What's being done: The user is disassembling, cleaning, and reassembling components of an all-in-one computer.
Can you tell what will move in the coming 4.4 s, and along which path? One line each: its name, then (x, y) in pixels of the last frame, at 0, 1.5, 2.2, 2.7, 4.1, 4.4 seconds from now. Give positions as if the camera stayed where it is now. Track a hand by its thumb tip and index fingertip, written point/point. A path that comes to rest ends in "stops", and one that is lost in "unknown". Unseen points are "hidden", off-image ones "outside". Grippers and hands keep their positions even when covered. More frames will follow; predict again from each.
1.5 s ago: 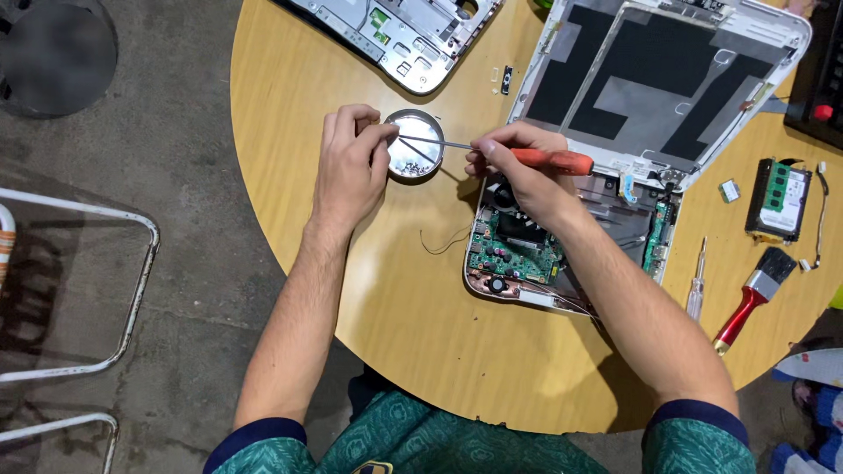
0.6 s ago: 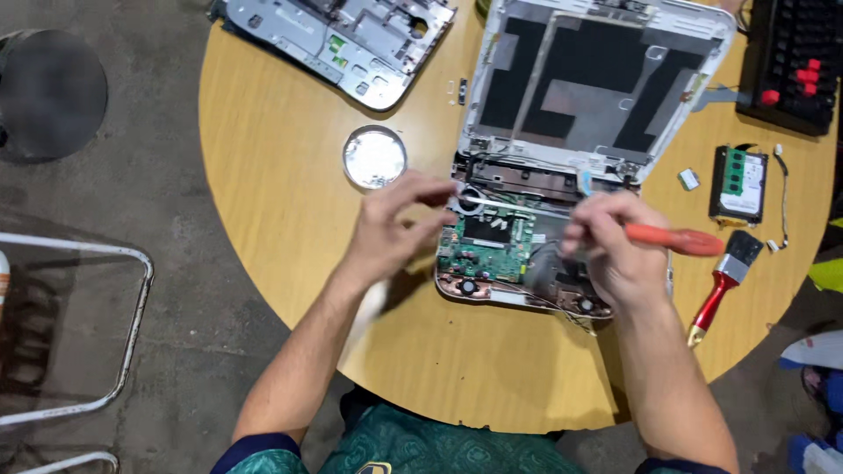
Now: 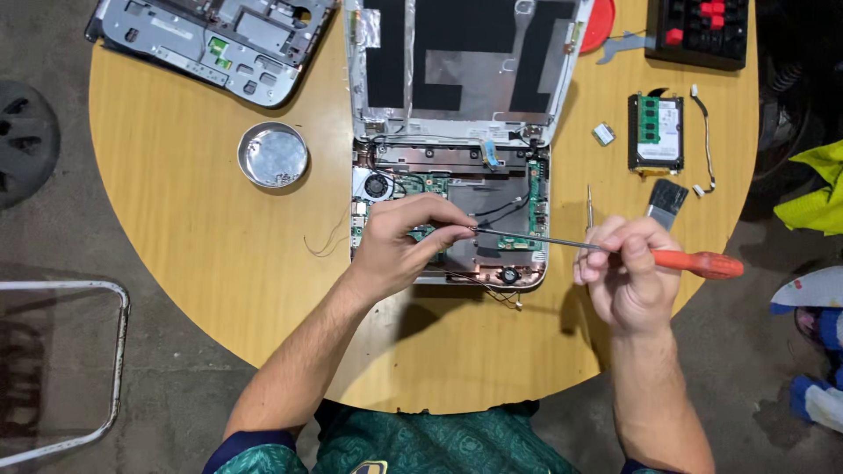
long screwdriver with orange-red handle: (639, 255) (711, 162) (642, 126) (628, 135) (724, 161) (723, 165)
left hand: (472, 227)/(475, 225) (492, 243)/(498, 213) (518, 255)/(528, 231) (519, 248)/(528, 232) (538, 192)/(543, 188) (536, 190)/(542, 185)
right hand: (632, 238)/(608, 249) (650, 156)/(613, 168) (597, 124)/(579, 144) (589, 134)/(574, 152) (674, 165)/(625, 177) (658, 165)/(617, 180)

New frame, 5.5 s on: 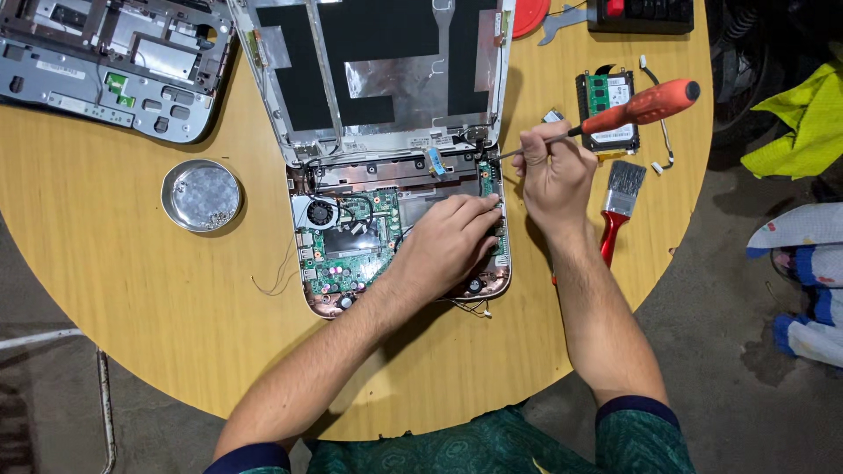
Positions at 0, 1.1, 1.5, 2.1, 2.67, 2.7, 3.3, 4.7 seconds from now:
long screwdriver with orange-red handle: (580, 129) (561, 124) (588, 106) (593, 90) (570, 118) (575, 121) (439, 299) (228, 164)
left hand: (496, 236)/(499, 214) (549, 141)/(559, 129) (571, 150)/(573, 116) (563, 114)/(578, 111) (543, 136)/(567, 136) (539, 143)/(563, 139) (346, 299)/(363, 298) (183, 223)/(157, 194)
right hand: (528, 129)/(523, 148) (598, 169)/(636, 68) (565, 96)/(625, 92) (589, 83)/(621, 82) (638, 70)/(644, 67) (657, 66)/(661, 64) (345, 313)/(343, 312) (157, 179)/(169, 188)

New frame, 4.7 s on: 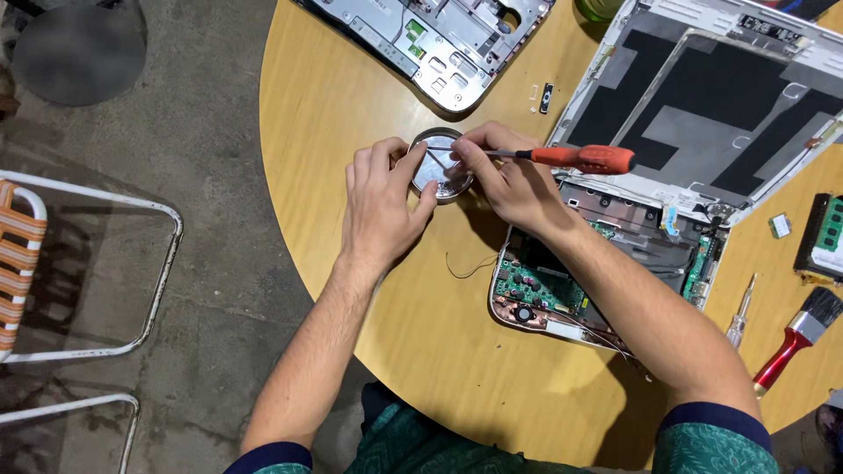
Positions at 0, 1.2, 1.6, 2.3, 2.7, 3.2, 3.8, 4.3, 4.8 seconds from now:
long screwdriver with orange-red handle: (526, 155) (757, 324) outside outside outside outside (833, 366) (808, 360) (788, 357)
left hand: (432, 184)/(424, 150) (531, 265)/(531, 240) (624, 320)/(629, 312) (710, 399)/(731, 378) (702, 395)/(711, 395) (719, 422)/(744, 409) (639, 321)/(677, 294) (644, 322)/(672, 299) (644, 321)/(670, 301)
right hand: (456, 142)/(452, 152) (630, 271)/(601, 270) (740, 367)/(695, 350) (800, 413)/(749, 394) (817, 423)/(761, 403) (817, 436)/(757, 419) (758, 334)/(720, 337) (734, 328)/(704, 332) (724, 328)/(703, 330)

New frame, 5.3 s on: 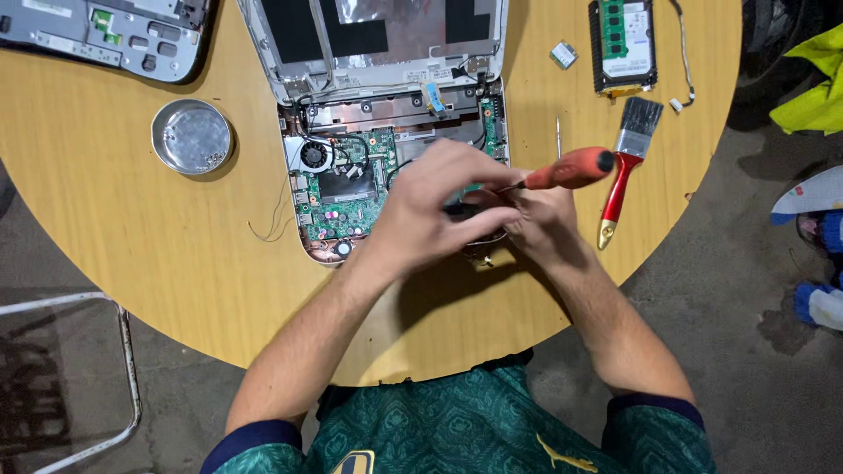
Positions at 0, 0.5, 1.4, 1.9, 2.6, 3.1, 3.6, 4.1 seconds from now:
long screwdriver with orange-red handle: (526, 183) (542, 204) hidden (544, 323) (504, 363) (553, 311) (567, 247) (518, 249)
thin speaker wire with white connector: (474, 258) (474, 258) (474, 258) (474, 258) (474, 258) (474, 258) (474, 258) (458, 276)
left hand: (516, 209)/(518, 178) (504, 186)/(515, 181) (485, 194)/(536, 174) (495, 200)/(526, 183) (417, 294)/(430, 293) (379, 272)/(378, 245) (417, 268)/(425, 254) (415, 285)/(425, 271)
right hand: (477, 198)/(483, 202) (490, 197)/(487, 190) (547, 168)/(576, 154) (517, 168)/(554, 178) (516, 349)/(503, 323) (556, 304)/(550, 290) (556, 243)/(562, 217) (570, 252)/(566, 258)

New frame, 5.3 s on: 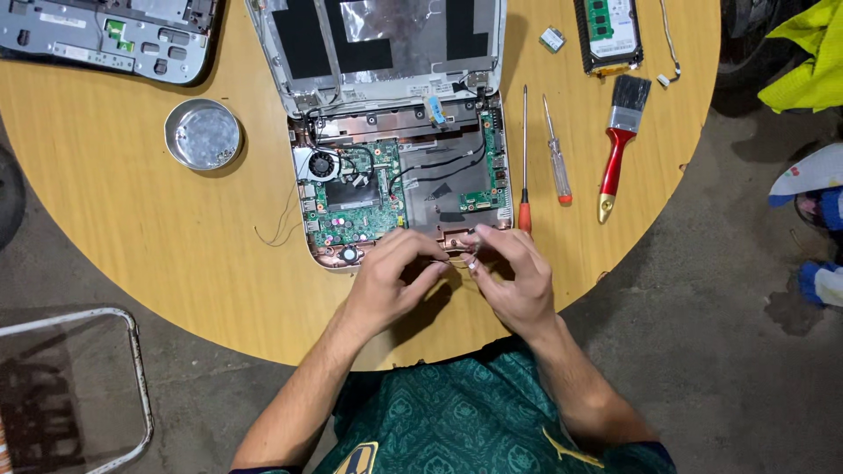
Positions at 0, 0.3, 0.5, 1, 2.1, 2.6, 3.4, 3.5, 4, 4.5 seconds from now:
thin speaker wire with white connector: (457, 259) (457, 256) (461, 259) (471, 255) (473, 228) (472, 223) (466, 226) (466, 226) (465, 226) (456, 228)
left hand: (447, 265)/(447, 259) (446, 256)/(445, 250) (444, 257)/(442, 253) (450, 261)/(447, 258) (442, 237)/(444, 230) (458, 227)/(460, 222) (459, 219)/(463, 213) (459, 218)/(462, 212) (452, 207)/(460, 202) (429, 205)/(433, 198)
right hand: (462, 255)/(474, 227) (463, 249)/(462, 233) (474, 262)/(475, 221) (482, 248)/(488, 227) (493, 208)/(487, 209) (489, 207)/(479, 207) (466, 220)/(462, 221) (465, 221)/(460, 223) (478, 212)/(480, 208) (471, 201)/(473, 204)

